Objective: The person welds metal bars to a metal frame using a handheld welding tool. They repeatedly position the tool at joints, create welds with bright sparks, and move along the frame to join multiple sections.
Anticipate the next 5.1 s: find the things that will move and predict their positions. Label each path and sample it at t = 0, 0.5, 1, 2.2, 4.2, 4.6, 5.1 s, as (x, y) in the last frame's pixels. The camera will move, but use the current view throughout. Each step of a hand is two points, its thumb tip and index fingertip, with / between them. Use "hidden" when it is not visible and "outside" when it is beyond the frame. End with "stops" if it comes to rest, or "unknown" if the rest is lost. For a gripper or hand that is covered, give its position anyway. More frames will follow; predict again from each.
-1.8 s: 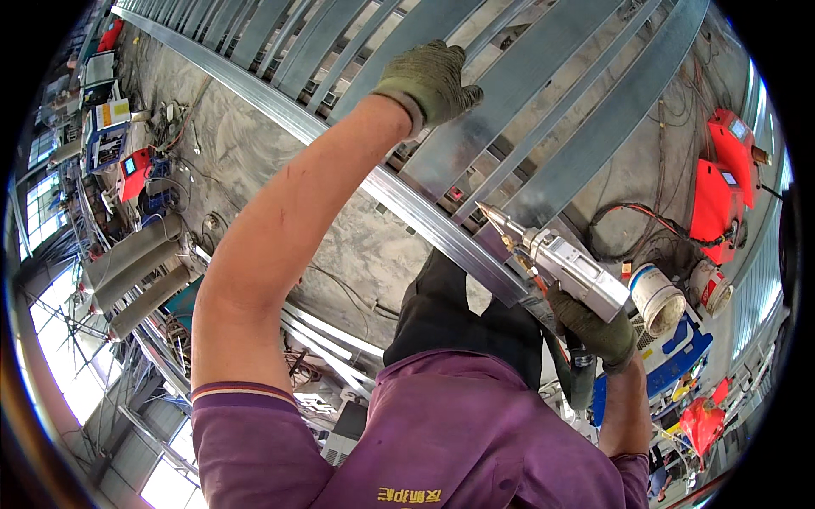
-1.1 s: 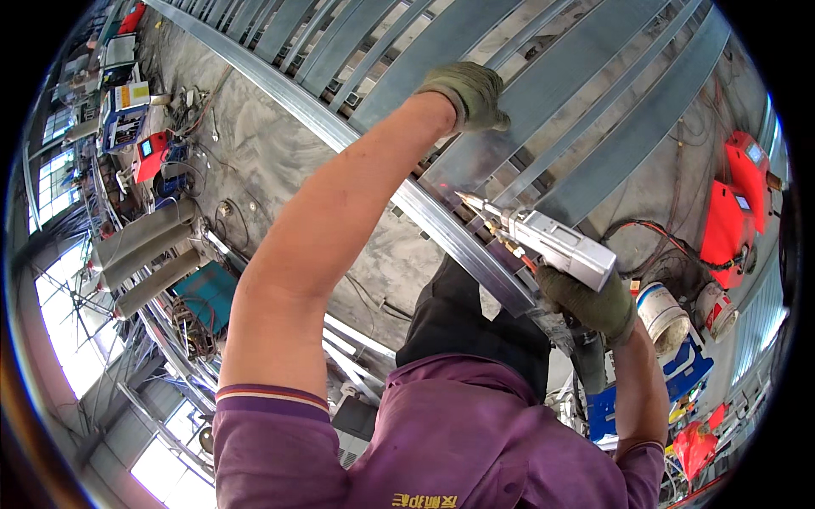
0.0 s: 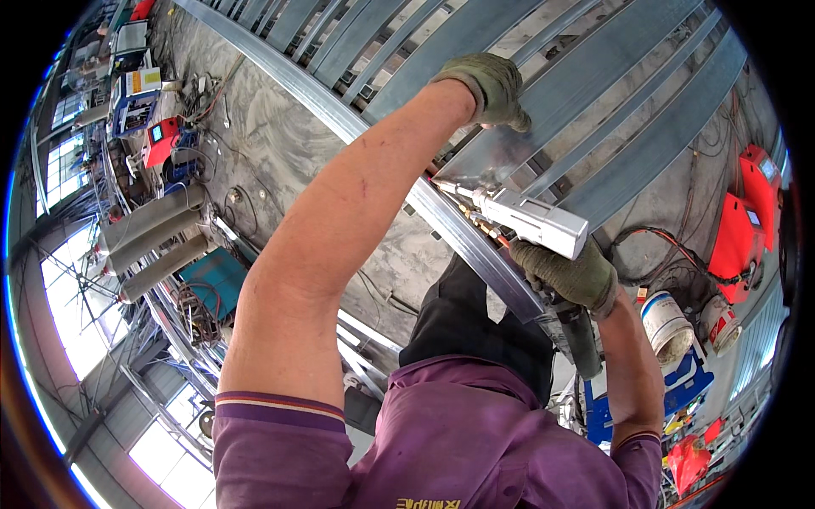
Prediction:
silver handheld laser welding gun: (528, 220) (526, 224) (526, 226) (535, 232) (546, 244) (549, 250) (552, 254)
right hand: (513, 252)/(510, 229) (513, 254)/(507, 225) (513, 256)/(507, 226) (526, 263)/(519, 235) (538, 276)/(531, 243) (538, 281)/(533, 250) (539, 283)/(534, 250)

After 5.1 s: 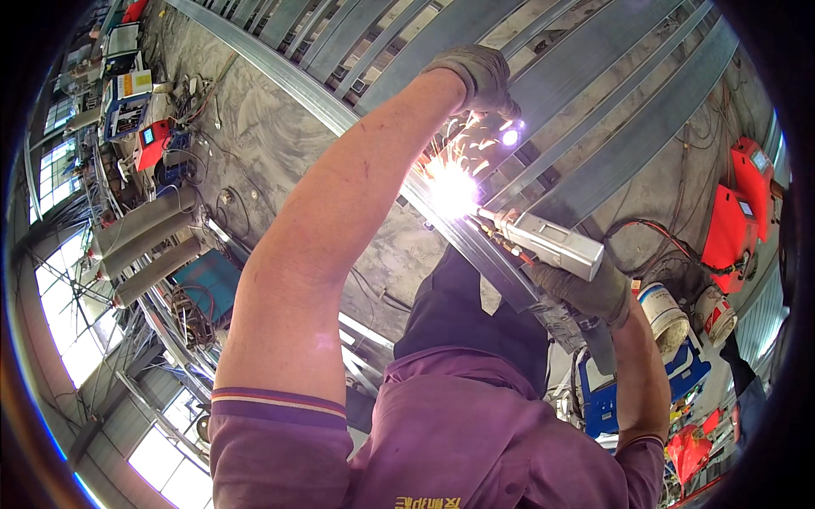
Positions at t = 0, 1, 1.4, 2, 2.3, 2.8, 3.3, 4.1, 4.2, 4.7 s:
silver handheld laser welding gun: (548, 243) (572, 273) (542, 268) (500, 184) (495, 183) (496, 185) (495, 188) (499, 190) (501, 192) (509, 209)
left hand: (512, 119)/(484, 110) (507, 114)/(470, 105) (492, 89)/(465, 74) (482, 98)/(470, 87) stops
right hand: (535, 271)/(529, 240) (552, 306)/(554, 278) (514, 301)/(522, 269) (479, 215)/(484, 189) (477, 214)/(480, 190) (478, 213)/(481, 188) (482, 216)/(483, 193) (485, 219)/(485, 196) (486, 220)/(487, 198) (492, 240)/(495, 220)

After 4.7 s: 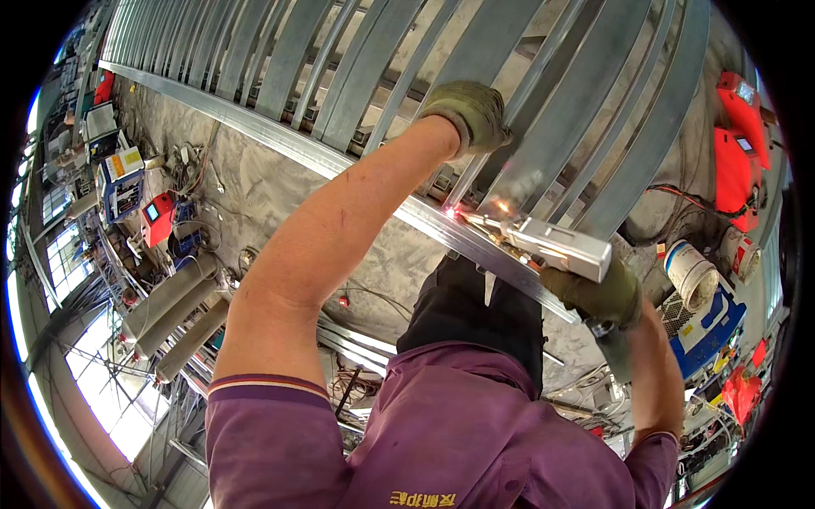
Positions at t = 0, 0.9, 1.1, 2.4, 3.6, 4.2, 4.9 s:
silver handheld laser welding gun: (553, 244) (497, 184) (483, 178) (480, 189) (491, 193) (495, 195) (503, 199)
left hand: (505, 134)/(480, 124) (460, 95)/(424, 93) (462, 94)/(423, 94) (466, 94)/(418, 98) (465, 94)/(417, 103) stops
right hand: (545, 278)/(541, 255) (488, 221)/(485, 189) (472, 215)/(467, 181) (473, 227)/(467, 199) (487, 223)/(476, 200) (492, 230)/(481, 200) (502, 237)/(490, 206)

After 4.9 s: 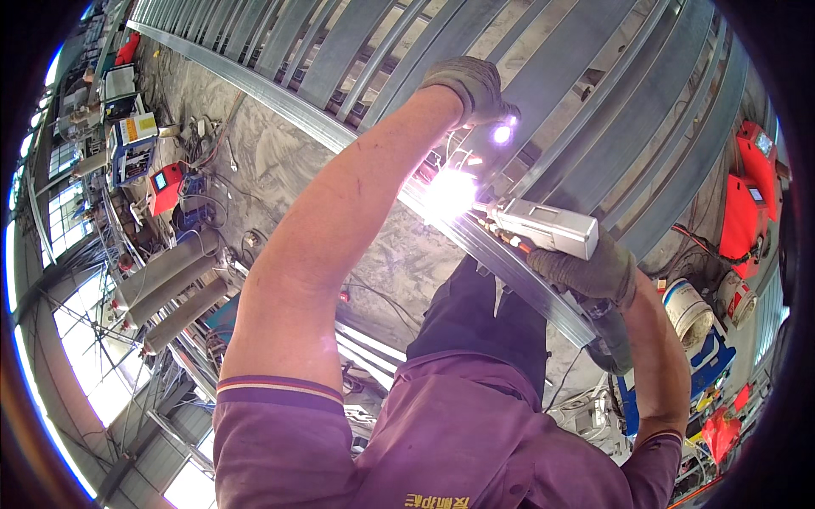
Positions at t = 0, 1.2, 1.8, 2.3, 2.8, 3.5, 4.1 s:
silver handheld laser welding gun: (540, 225) (550, 234) (555, 239) (554, 239) (577, 303) (512, 222) (502, 196)
left hand: (519, 117)/(469, 119) (519, 117)/(469, 117) (519, 115)/(468, 116) (510, 114)/(473, 105) (504, 113)/(460, 113) (481, 112)/(467, 101) (470, 106)/(462, 105)
right hand: (535, 261)/(526, 229) (541, 268)/(535, 236) (545, 272)/(540, 238) (547, 278)/(543, 242) (554, 339)/(561, 306) (487, 260)/(502, 231) (484, 232)/(489, 206)

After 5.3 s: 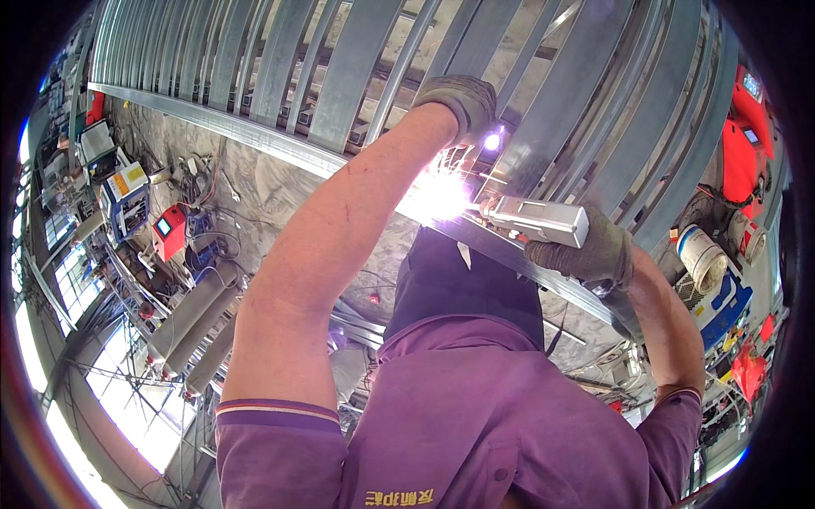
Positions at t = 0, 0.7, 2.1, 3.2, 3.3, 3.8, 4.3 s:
silver handheld laser welding gun: (532, 219) (538, 220) (565, 260) (533, 232) (533, 232) (537, 233) (542, 237)
left hand: (495, 128)/(472, 117) (489, 128)/(471, 121) (489, 127)/(465, 127) (480, 127)/(474, 121) (480, 127)/(473, 122) (476, 128)/(470, 122) (486, 127)/(474, 117)
right hand: (530, 257)/(521, 223) (536, 258)/(529, 227) (546, 299)/(551, 265) (526, 265)/(529, 241) (527, 265)/(529, 242) (530, 267)/(528, 241) (536, 272)/(542, 250)

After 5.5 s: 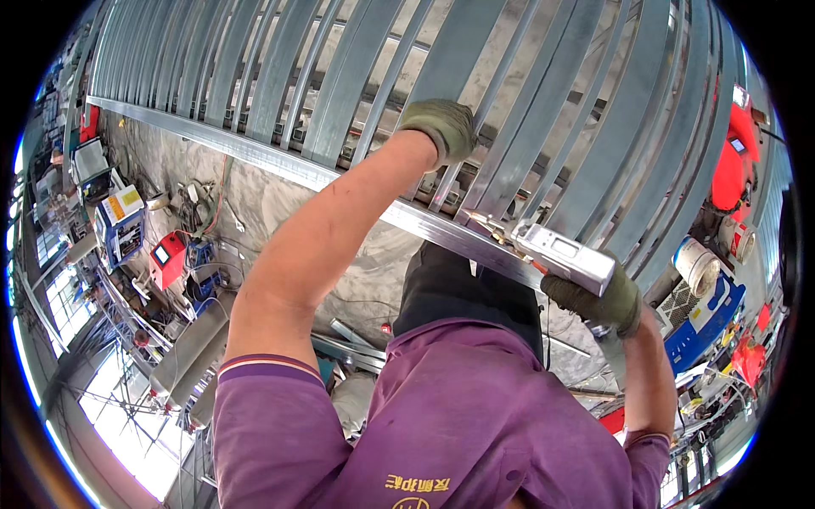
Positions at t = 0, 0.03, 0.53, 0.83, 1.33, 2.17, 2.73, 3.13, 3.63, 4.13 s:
silver handheld laser welding gun: (559, 256) (551, 247) (516, 221) (514, 222) (513, 224) (518, 226) (522, 228) (534, 245) (551, 262) (490, 191)
left hand: (470, 140)/(453, 135) (470, 140)/(453, 136) (475, 144)/(454, 135) (474, 144)/(456, 137) (459, 143)/(454, 137) (475, 142)/(455, 138) (485, 149)/(459, 134) (475, 143)/(455, 135) (431, 107)/(409, 98) (437, 113)/(413, 107)
right hand: (545, 290)/(542, 256) (543, 285)/(539, 252) (508, 256)/(503, 229) (509, 258)/(504, 231) (509, 258)/(503, 230) (515, 260)/(509, 233) (519, 264)/(516, 234) (529, 275)/(531, 254) (529, 305)/(532, 275) (477, 230)/(477, 200)

